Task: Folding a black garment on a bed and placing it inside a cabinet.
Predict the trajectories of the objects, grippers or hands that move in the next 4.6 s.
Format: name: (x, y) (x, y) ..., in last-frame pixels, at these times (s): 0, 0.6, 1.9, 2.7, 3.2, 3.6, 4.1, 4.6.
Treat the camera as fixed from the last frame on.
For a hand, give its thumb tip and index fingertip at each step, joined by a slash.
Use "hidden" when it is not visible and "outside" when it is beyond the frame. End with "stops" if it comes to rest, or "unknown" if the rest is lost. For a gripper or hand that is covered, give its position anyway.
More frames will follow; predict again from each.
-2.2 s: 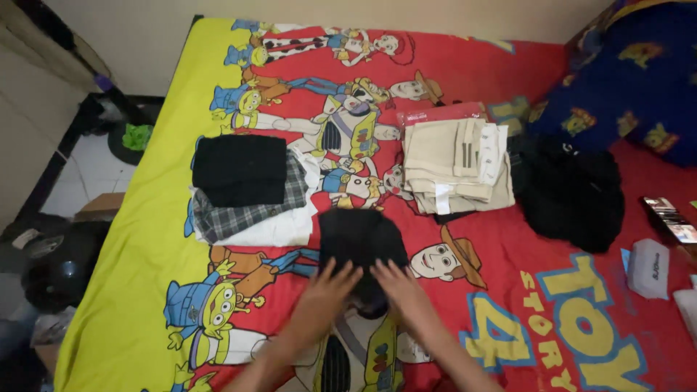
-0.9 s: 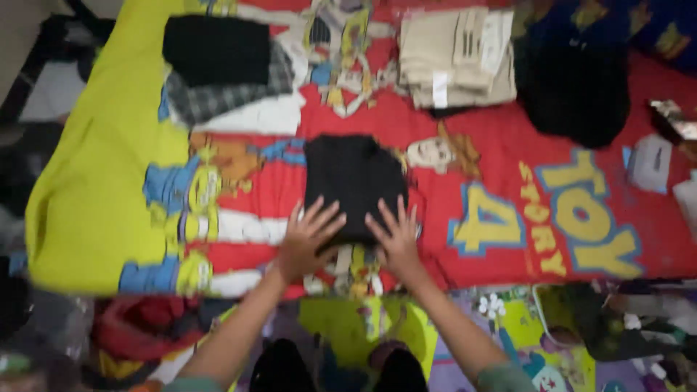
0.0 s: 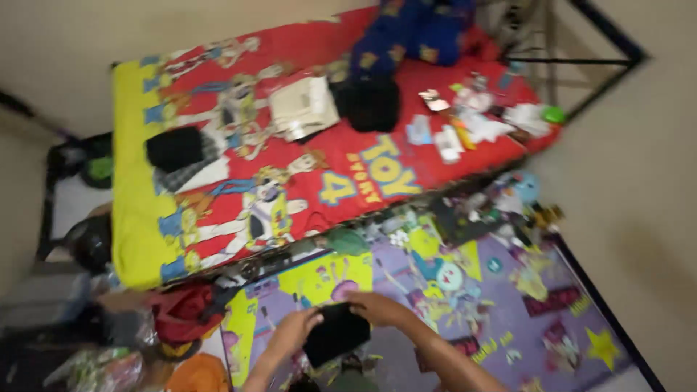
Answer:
black folded garment: (337, 333) (534, 308) (443, 321) hidden hidden hidden hidden outside
left hand: (319, 317)/(316, 315) (469, 259)/(472, 262) (466, 299)/(470, 328) unknown
right hand: (351, 309)/(345, 301) (569, 338)/(563, 325) outside/(465, 371) unknown

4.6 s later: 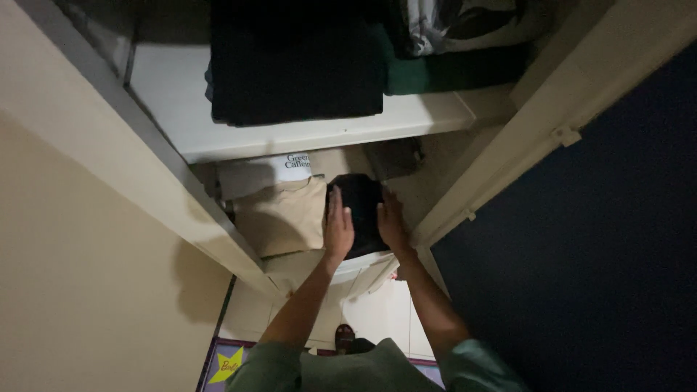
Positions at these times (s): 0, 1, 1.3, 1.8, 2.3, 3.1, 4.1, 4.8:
black folded garment: (359, 213) (415, 166) (456, 226) (456, 226) hidden hidden hidden hidden
left hand: (349, 206)/(338, 186) (386, 164)/(384, 142) (416, 265)/(414, 243) outside/(471, 387) outside unknown
right hand: (379, 204)/(385, 188) (457, 181)/(456, 164) (488, 276)/(486, 257) outside outside unknown

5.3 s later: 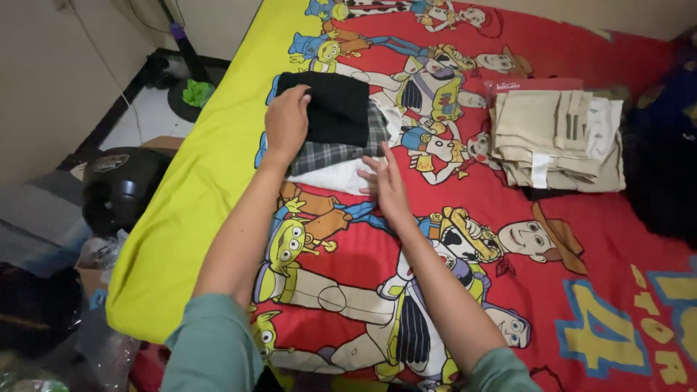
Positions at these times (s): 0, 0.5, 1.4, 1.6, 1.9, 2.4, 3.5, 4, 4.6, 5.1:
black shirt with white neck label: (326, 108) (364, 134) (441, 226) (444, 224) (477, 195) (488, 194) (471, 182) (498, 159) (468, 135) (481, 133)
left hand: (307, 94)/(308, 85) (364, 126)/(367, 112) (389, 278)/(411, 272) (395, 298)/(420, 282) (412, 279)/(444, 265) (431, 323)/(423, 304) (430, 191)/(392, 171) (447, 172)/(424, 155) (421, 206)/(398, 201) (408, 224)/(383, 217)
right hand: (383, 162)/(384, 144) (395, 160)/(414, 125) (497, 319)/(473, 267) (503, 329)/(477, 276) (524, 319)/(508, 252) (525, 378)/(512, 368) (486, 215)/(501, 210) (500, 181)/(507, 175) (483, 233)/(497, 233) (505, 220)/(517, 221)

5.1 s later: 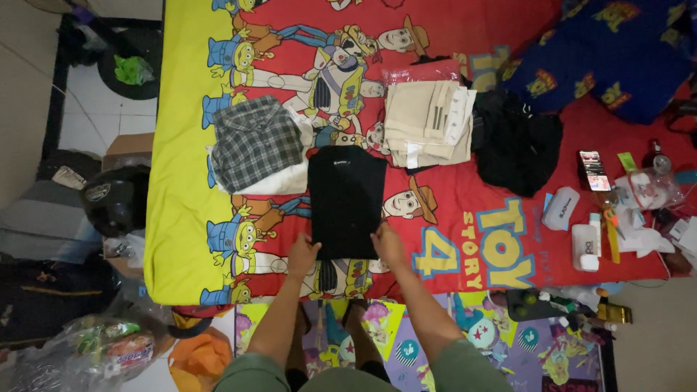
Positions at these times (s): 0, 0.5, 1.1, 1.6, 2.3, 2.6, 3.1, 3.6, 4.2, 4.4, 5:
black shirt with white neck label: (346, 203) (348, 195) (345, 190) (344, 190) (342, 189) (340, 193) (343, 191) stops
left hand: (321, 243)/(308, 238) (336, 206)/(333, 205) (351, 193)/(342, 187) (345, 191)/(340, 188) (344, 192)/(337, 188) (339, 195)/(336, 191) (345, 194)/(343, 187) (346, 200)/(340, 186) (340, 194)/(336, 187) (341, 193)/(339, 187) (347, 194)/(343, 188)
right hand: (372, 234)/(379, 232) (357, 198)/(357, 188) (366, 197)/(361, 191) (368, 199)/(366, 194) (361, 202)/(362, 196) (357, 202)/(357, 195) (352, 205)/(352, 193) (350, 205)/(352, 193) (352, 204)/(353, 192) (352, 203)/(353, 192) (351, 193)/(353, 191)

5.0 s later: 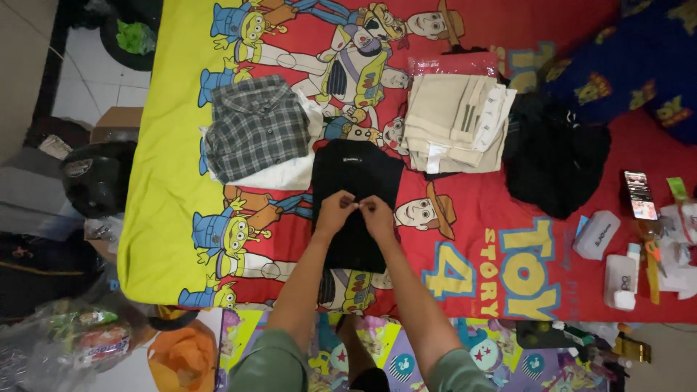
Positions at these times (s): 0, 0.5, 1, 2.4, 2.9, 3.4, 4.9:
black shirt with white neck label: (355, 205) (357, 205) (357, 206) (354, 209) (345, 187) (353, 220) (364, 224)
left hand: (357, 205)/(352, 197) (355, 204)/(351, 196) (354, 204)/(346, 193) (334, 234)/(324, 222) (394, 244)/(383, 209) (329, 251)/(315, 238) (348, 191)/(335, 175)
right hand: (361, 204)/(363, 201) (358, 204)/(362, 204) (357, 205)/(363, 205) (340, 218)/(349, 190) (393, 219)/(374, 210) (374, 267)/(379, 252) (390, 185)/(392, 181)

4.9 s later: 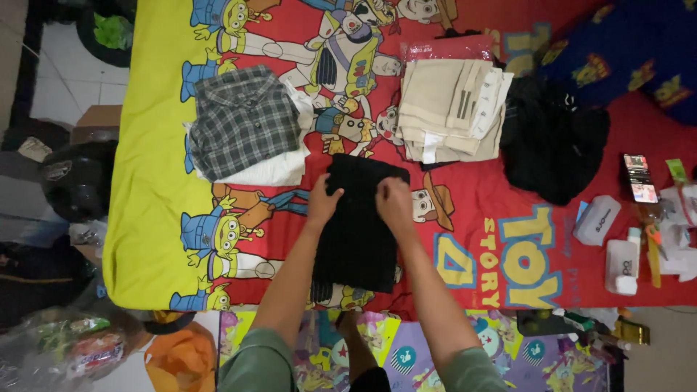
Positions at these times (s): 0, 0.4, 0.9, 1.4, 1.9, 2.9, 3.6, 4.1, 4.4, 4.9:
black shirt with white neck label: (360, 223) (362, 223) (362, 221) (358, 149) (360, 156) (355, 185) (353, 201) (353, 206) stops
left hand: (342, 189)/(329, 173) (343, 194)/(330, 179) (346, 187)/(334, 183) (336, 139)/(324, 123) (335, 175)/(322, 172) (319, 225)/(316, 221) (324, 257)/(323, 248) (324, 257)/(317, 248) (326, 289)/(325, 279) (320, 249)/(313, 240)
right hand: (385, 183)/(387, 179) (399, 187)/(407, 174) (384, 194)/(387, 193) (387, 143)/(401, 125) (384, 181)/(398, 178) (383, 240)/(382, 232) (382, 260)/(391, 259) (381, 257)/(389, 255) (376, 279)/(384, 278) (385, 247)/(388, 242)

